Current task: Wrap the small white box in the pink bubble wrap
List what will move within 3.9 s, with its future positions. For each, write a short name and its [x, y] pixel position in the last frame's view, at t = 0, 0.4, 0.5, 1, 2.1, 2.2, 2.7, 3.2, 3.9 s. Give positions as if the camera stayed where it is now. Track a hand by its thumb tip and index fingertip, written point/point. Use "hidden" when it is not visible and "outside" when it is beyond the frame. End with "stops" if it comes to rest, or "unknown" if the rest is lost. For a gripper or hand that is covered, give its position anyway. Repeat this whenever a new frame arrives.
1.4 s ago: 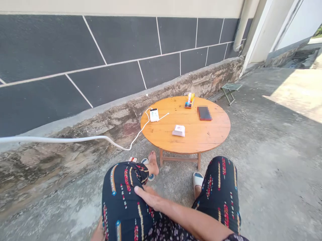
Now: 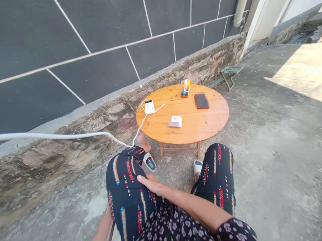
right hand: [138, 177]/[136, 178] [137, 178]/[137, 177] [139, 176]/[138, 176] [154, 173]/[152, 172] [175, 116]/[175, 118] [175, 116]/[174, 118] [176, 113]/[176, 115] [179, 108]/[179, 110] [180, 105]/[180, 107]

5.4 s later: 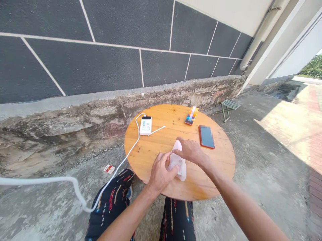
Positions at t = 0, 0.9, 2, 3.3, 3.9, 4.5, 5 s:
small white box: [176, 167] [177, 169] [181, 161] [216, 163] stops
left hand: [174, 166]/[173, 155] [170, 155]/[173, 150] [175, 175]/[174, 176] [171, 178]/[174, 176] [171, 181]/[175, 176] [169, 176]/[171, 166] [166, 168]/[169, 160]
right hand: [177, 149]/[179, 140] [198, 155]/[197, 144] [194, 177]/[198, 187] [219, 166]/[216, 155] [214, 165]/[211, 155] [187, 168]/[186, 159] [188, 177]/[186, 168]

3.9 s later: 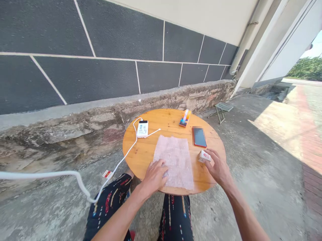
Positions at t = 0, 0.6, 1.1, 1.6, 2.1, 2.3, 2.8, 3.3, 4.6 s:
left hand: [165, 177]/[169, 172] [163, 173]/[165, 164] [160, 166]/[163, 158] [165, 177]/[169, 172] [169, 181]/[175, 176] [173, 185]/[177, 179] [173, 185]/[175, 178] [173, 185]/[175, 178] [168, 160]/[176, 154]
right hand: [203, 160]/[201, 151] [180, 165]/[179, 157] [181, 172]/[179, 165] [188, 178]/[186, 172] [183, 161]/[180, 160] [171, 154]/[170, 156] [163, 139]/[163, 138] [174, 141]/[173, 140] [177, 154]/[173, 152]

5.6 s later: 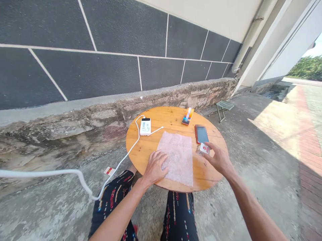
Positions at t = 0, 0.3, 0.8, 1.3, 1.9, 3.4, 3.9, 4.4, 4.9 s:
small white box: [203, 150] [177, 151] [175, 152] stops
pink bubble wrap sheet: [176, 157] [176, 157] [176, 157] [173, 156] [174, 151] [175, 145] [173, 146] [174, 146] [177, 144]
left hand: [167, 168]/[170, 156] [167, 169]/[169, 154] [167, 169]/[169, 152] [162, 166]/[166, 156] [167, 170]/[171, 164] [171, 151]/[172, 149] [155, 152]/[154, 150] [166, 150]/[163, 151] [169, 152]/[169, 152]
right hand: [203, 154]/[202, 144] [180, 155]/[177, 146] [177, 156]/[175, 147] [179, 176]/[176, 171] [185, 170]/[182, 172] [180, 156]/[176, 154] [177, 153]/[174, 153] stops

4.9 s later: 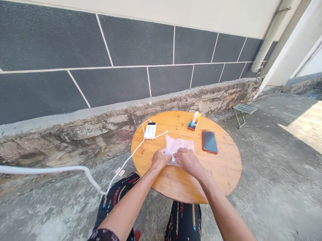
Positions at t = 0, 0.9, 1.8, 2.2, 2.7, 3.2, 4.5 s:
left hand: [170, 157]/[170, 157] [172, 154]/[173, 155] [174, 158]/[178, 162] [173, 159]/[176, 163] [173, 159]/[176, 163] [172, 160]/[176, 164] [171, 159]/[177, 157]
right hand: [178, 159]/[175, 158] [178, 158]/[176, 159] [179, 158]/[177, 147] [197, 158]/[198, 155] [186, 158]/[195, 153] [186, 158]/[193, 149] [181, 152]/[187, 143]

